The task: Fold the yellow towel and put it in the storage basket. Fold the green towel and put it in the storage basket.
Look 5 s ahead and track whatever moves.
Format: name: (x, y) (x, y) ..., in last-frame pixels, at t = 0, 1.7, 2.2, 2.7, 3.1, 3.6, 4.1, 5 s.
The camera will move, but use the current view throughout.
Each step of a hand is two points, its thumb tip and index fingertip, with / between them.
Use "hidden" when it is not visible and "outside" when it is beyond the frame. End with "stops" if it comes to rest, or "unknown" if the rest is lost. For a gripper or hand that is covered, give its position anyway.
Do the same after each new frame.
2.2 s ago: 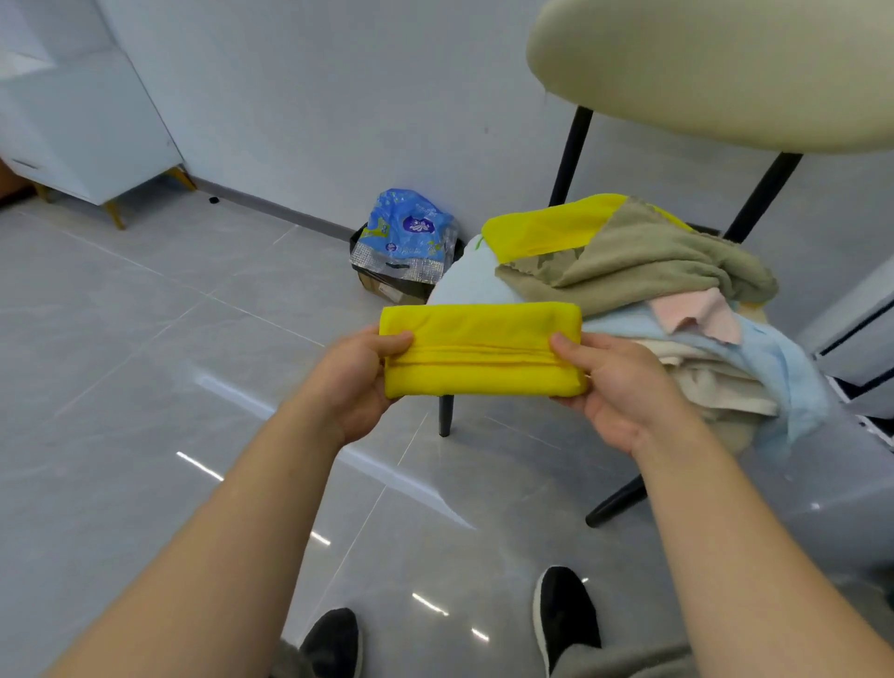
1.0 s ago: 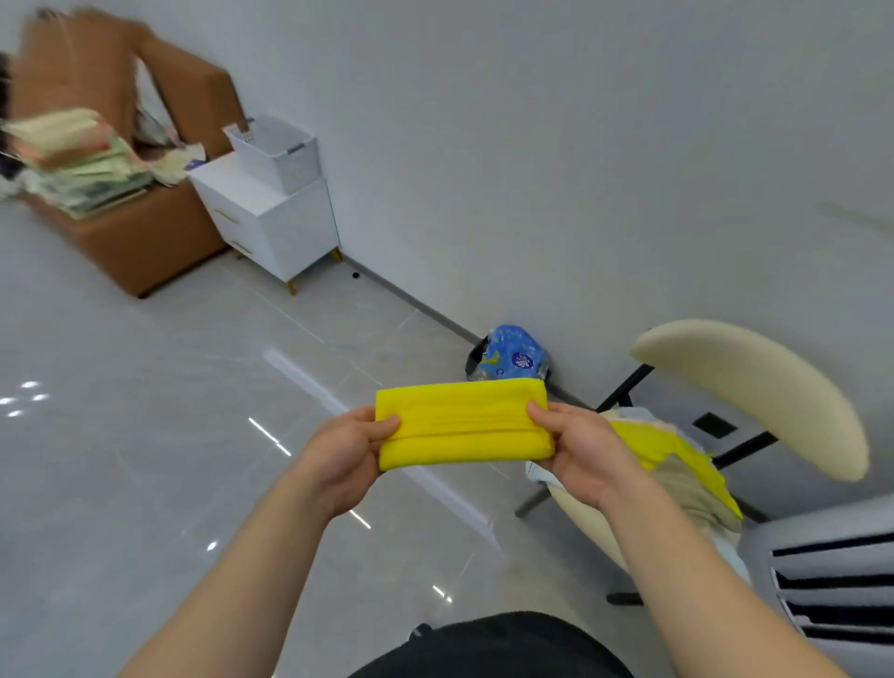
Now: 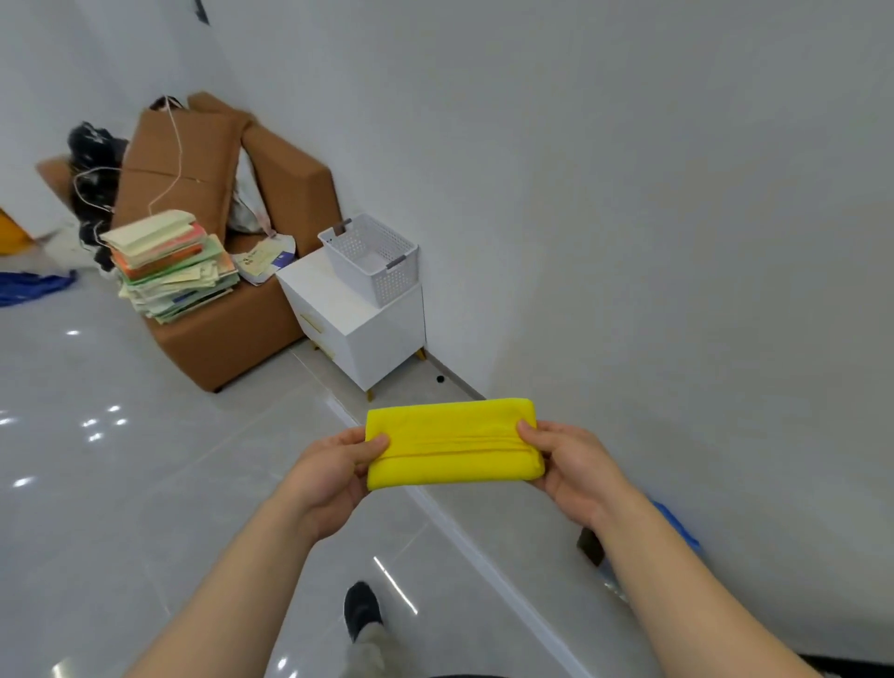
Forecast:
folded yellow towel: (454, 442) (342, 198) (364, 236) (376, 262) (379, 266) (377, 260) (374, 253) (353, 182)
left hand: (385, 442)/(392, 435) (321, 240)/(340, 228) (377, 259)/(378, 266) (376, 288)/(380, 294) (378, 297)/(384, 302) unknown
right hand: (515, 427)/(505, 427) (375, 211)/(371, 207) (390, 245)/(390, 248) (402, 268)/(402, 271) (400, 269)/(401, 273) unknown

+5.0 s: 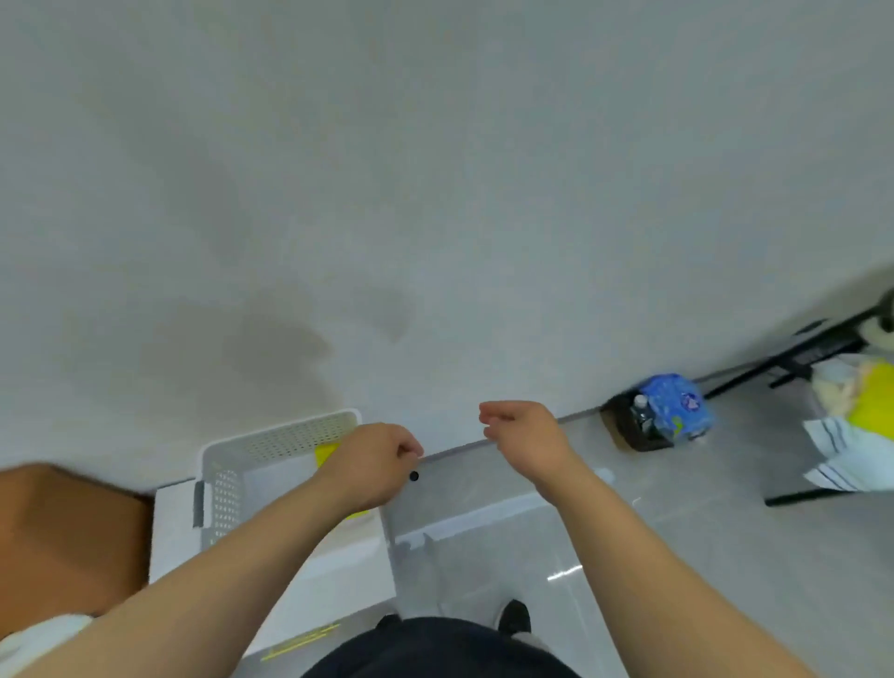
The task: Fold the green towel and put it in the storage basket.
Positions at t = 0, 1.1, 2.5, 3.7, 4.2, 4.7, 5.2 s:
left hand: (408, 451)/(421, 458) outside outside outside outside outside outside
right hand: (496, 422)/(481, 408) outside outside outside outside outside outside

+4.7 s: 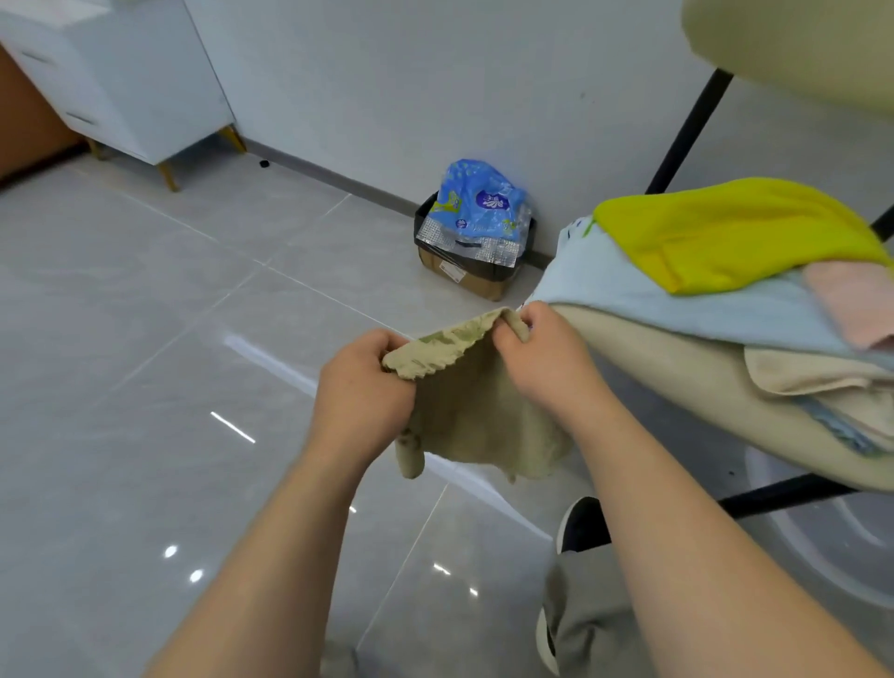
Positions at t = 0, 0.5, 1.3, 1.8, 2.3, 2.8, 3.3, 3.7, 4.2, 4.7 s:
green floral towel: (472, 398) (483, 398) (484, 393) (473, 405) (474, 417) (451, 404) (449, 407) (454, 406) (460, 402) (451, 446)
left hand: (396, 364)/(419, 362) (419, 378)/(430, 354) (514, 412)/(464, 390) (442, 376)/(452, 380) (437, 386)/(440, 386) (412, 368)/(400, 339) (404, 353)/(402, 350) (400, 359)/(403, 348) (421, 371)/(402, 333) (457, 383)/(430, 351)
right hand: (496, 315)/(511, 335) (506, 313)/(525, 335) (516, 346)/(492, 339) (527, 343)/(511, 334) (546, 349)/(505, 337) (476, 375)/(484, 338) (494, 367)/(506, 363) (493, 347)/(499, 354) (504, 352)/(511, 350) (457, 382)/(458, 374)

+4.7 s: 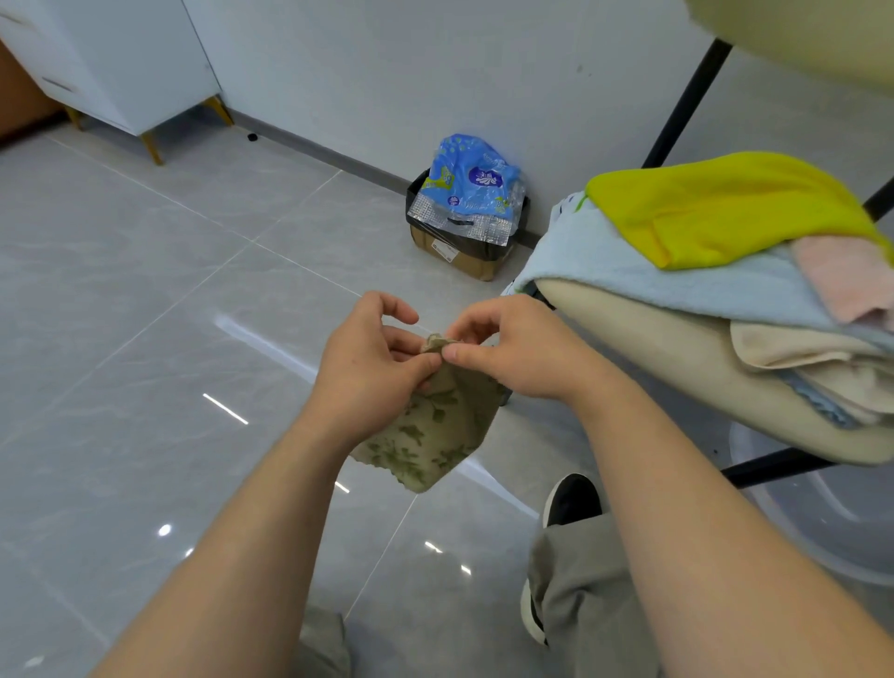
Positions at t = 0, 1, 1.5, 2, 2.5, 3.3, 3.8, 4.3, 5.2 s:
green floral towel: (436, 417) (484, 353) (494, 350) (485, 351) (454, 321) (460, 326) (456, 332) (452, 348) (445, 368)
left hand: (442, 352)/(415, 320) (403, 378)/(394, 382) (413, 403)/(402, 369) (391, 369)/(383, 368) (303, 284)/(295, 295) (329, 291)/(317, 293) (320, 289)/(324, 304) (369, 300)/(364, 331) (462, 327)/(440, 312)
right hand: (442, 352)/(443, 343) (590, 246)/(593, 249) (619, 254)/(625, 262) (614, 253)/(622, 263) (599, 239)/(602, 242) (609, 245)/(613, 251) (595, 253)/(599, 260) (536, 255)/(542, 271) (464, 314)/(437, 322)

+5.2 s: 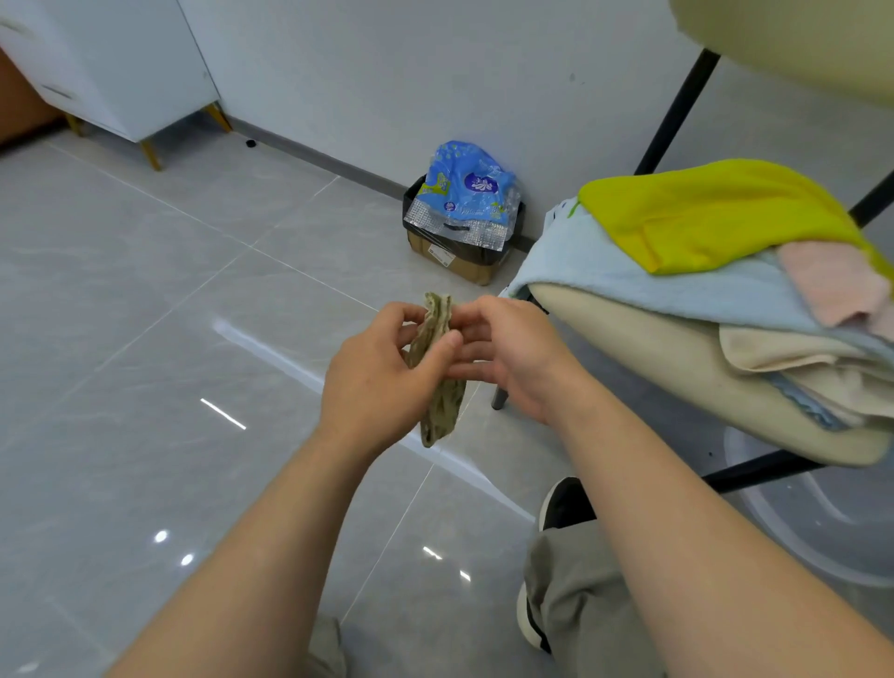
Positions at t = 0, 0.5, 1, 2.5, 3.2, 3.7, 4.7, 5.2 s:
green floral towel: (439, 372) (442, 386) (443, 341) (439, 334) (429, 312) (439, 352) (306, 169) hidden
left hand: (455, 332)/(433, 317) (409, 368)/(423, 332) (377, 295)/(388, 314) (389, 329)/(408, 317) (365, 307)/(390, 291) (391, 352)/(386, 334) (209, 175)/(236, 173) unknown
right hand: (457, 319)/(431, 327) (443, 348)/(461, 346) (484, 273)/(495, 279) (471, 320)/(457, 313) (499, 310)/(490, 300) (463, 329)/(483, 325) (373, 149)/(359, 159) unknown

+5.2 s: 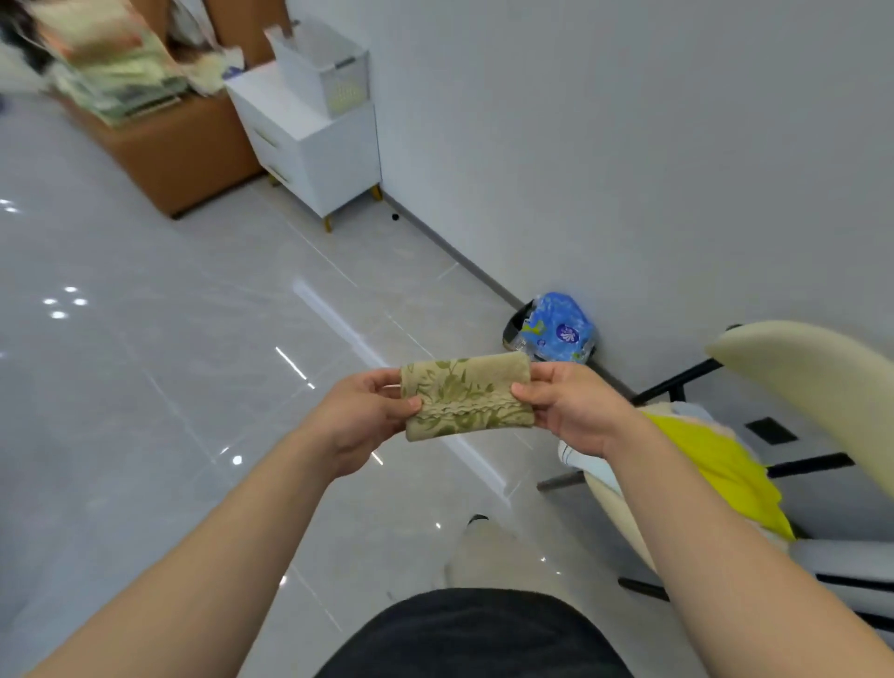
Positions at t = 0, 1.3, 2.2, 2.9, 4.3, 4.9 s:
green floral towel: (467, 396) (316, 10) (314, 38) (324, 79) (314, 73) outside
left hand: (417, 408)/(424, 384) (293, 5)/(296, 19) (305, 40)/(305, 43) (310, 85)/(310, 92) (310, 84)/(313, 92) (285, 4)/(294, 17)
right hand: (509, 392)/(497, 381) outside/(340, 14) (332, 47)/(325, 48) (336, 85)/(328, 86) (335, 78)/(329, 80) (325, 20)/(320, 15)

